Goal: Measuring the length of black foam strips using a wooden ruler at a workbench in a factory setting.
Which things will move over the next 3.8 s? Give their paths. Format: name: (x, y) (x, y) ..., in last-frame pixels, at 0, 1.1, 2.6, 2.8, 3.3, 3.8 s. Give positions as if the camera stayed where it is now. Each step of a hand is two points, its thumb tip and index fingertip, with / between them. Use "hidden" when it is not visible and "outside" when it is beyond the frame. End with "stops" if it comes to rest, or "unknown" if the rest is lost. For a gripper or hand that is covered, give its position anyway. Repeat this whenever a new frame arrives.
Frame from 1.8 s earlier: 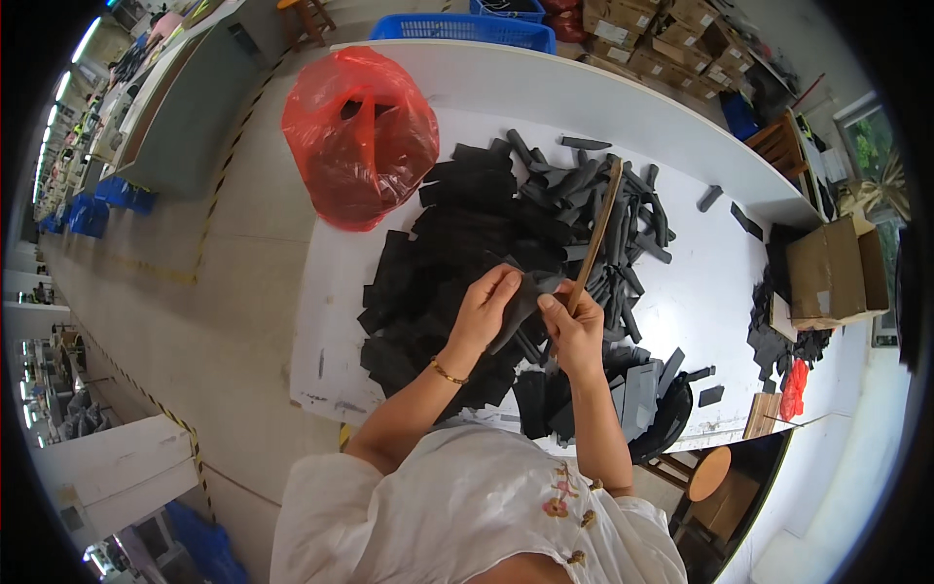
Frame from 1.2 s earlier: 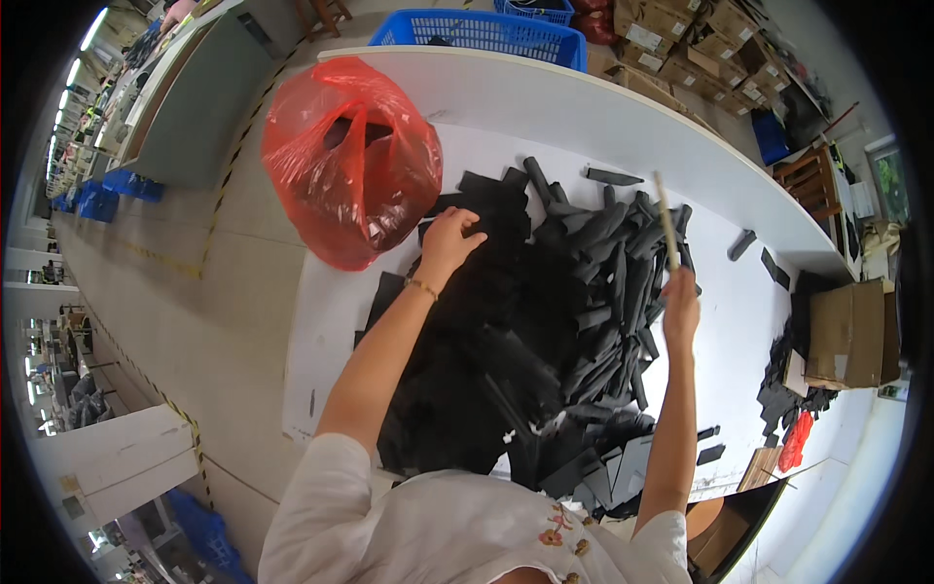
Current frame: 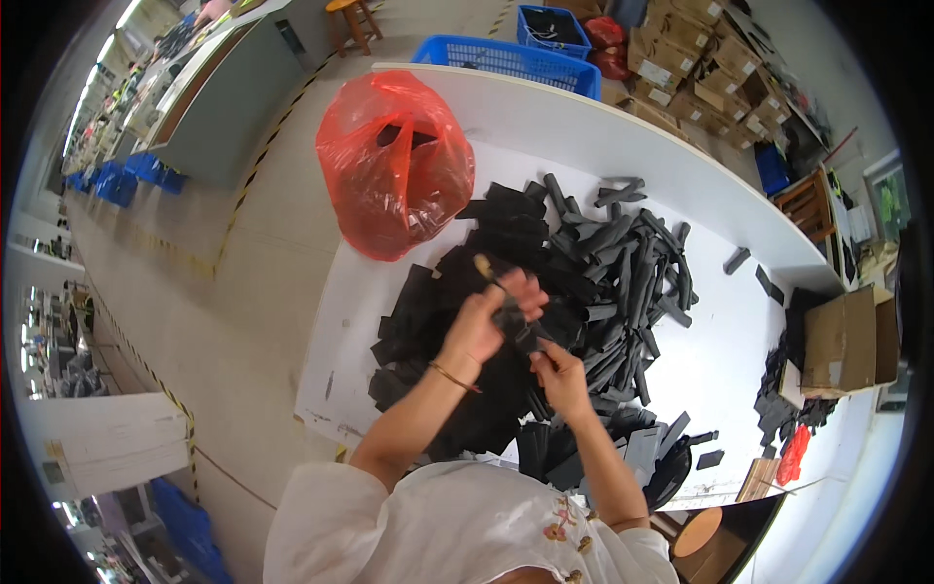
wooden ruler: (511, 312) (521, 388) (639, 266) (655, 242) (635, 231) (580, 260)
black foam strip: (517, 321) (505, 349) (582, 324) (583, 304) hidden hidden
black foam strip: hidden hidden hidden hidden (506, 205) (526, 220)
left hand: (506, 291)/(516, 284) (516, 306)/(523, 307) (571, 334)/(576, 336) (574, 320)/(573, 338) (503, 205)/(502, 199) (525, 222)/(524, 219)
right hand: (537, 354)/(535, 340) (519, 415)/(521, 418) (577, 316)/(586, 321) (604, 274)/(605, 268) (642, 263)/(643, 262) (612, 287)/(613, 276)

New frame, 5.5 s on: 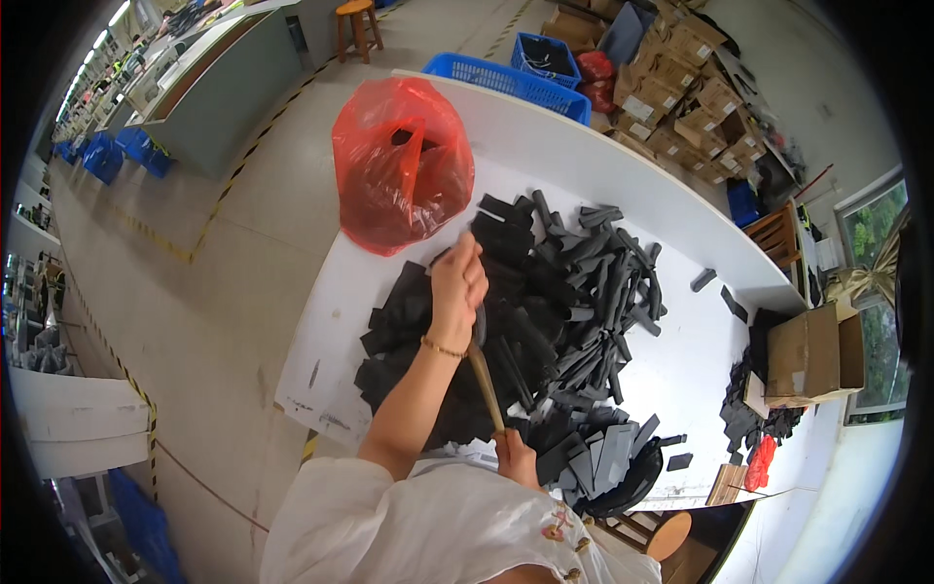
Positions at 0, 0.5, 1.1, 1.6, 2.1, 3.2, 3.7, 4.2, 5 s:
wooden ruler: (483, 380) (599, 275) (582, 259) (703, 247) (575, 260) (510, 334) (534, 392) (578, 298) (590, 262)
black foam strip: (477, 304) (490, 315) (554, 307) (615, 258) hidden hidden hidden hidden hidden
black foam strip: hidden hidden hidden hidden (500, 230) (506, 308) (504, 325) (540, 352) hidden
left hand: (461, 233)/(476, 253) (467, 261)/(481, 276) (553, 298)/(562, 296) (544, 337)/(535, 361) (510, 242)/(511, 234) (505, 279)/(516, 281) (491, 259)/(507, 270) (560, 337)/(554, 348) (512, 224)/(512, 219)
right hand: (499, 437)/(498, 435) (544, 329)/(547, 326) (564, 312)/(565, 308) (655, 240)/(664, 241) (606, 287)/(605, 276) (515, 361)/(516, 359) (540, 435)/(551, 438) (568, 329)/(572, 332) (611, 291)/(613, 286)

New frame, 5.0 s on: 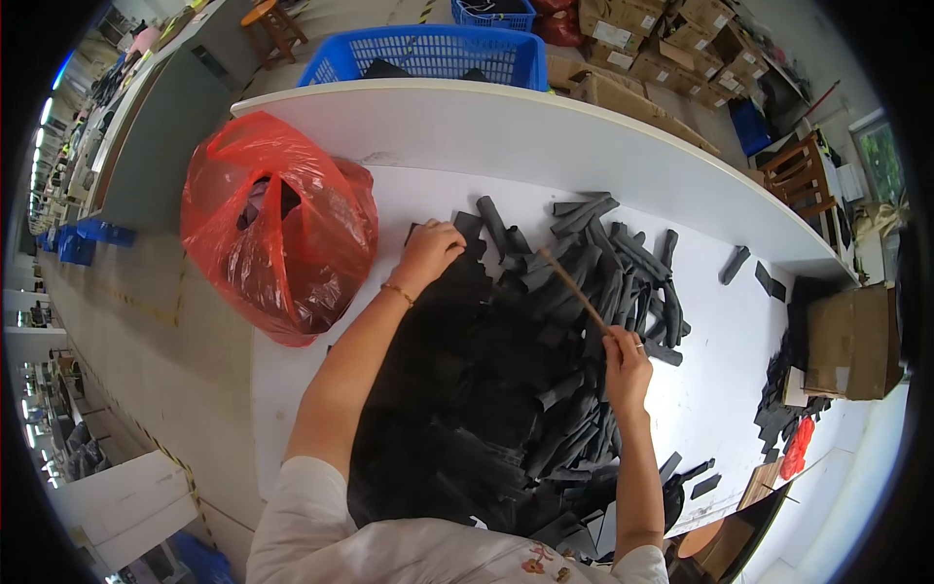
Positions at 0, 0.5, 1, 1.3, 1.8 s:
wooden ruler: (579, 296) (553, 349) (531, 416) (470, 402) (455, 455)
black foam strip: (445, 238) (460, 291) (463, 388) (465, 397) (417, 435)
left hand: (461, 250)/(460, 243) (447, 301)/(451, 290) (454, 390)/(458, 377) (404, 453)/(389, 387) (414, 412)/(437, 398)
right hand: (613, 339)/(615, 329) (614, 394)/(617, 386) (594, 449)/(593, 442) (498, 457)/(498, 440) (467, 486)/(470, 475)

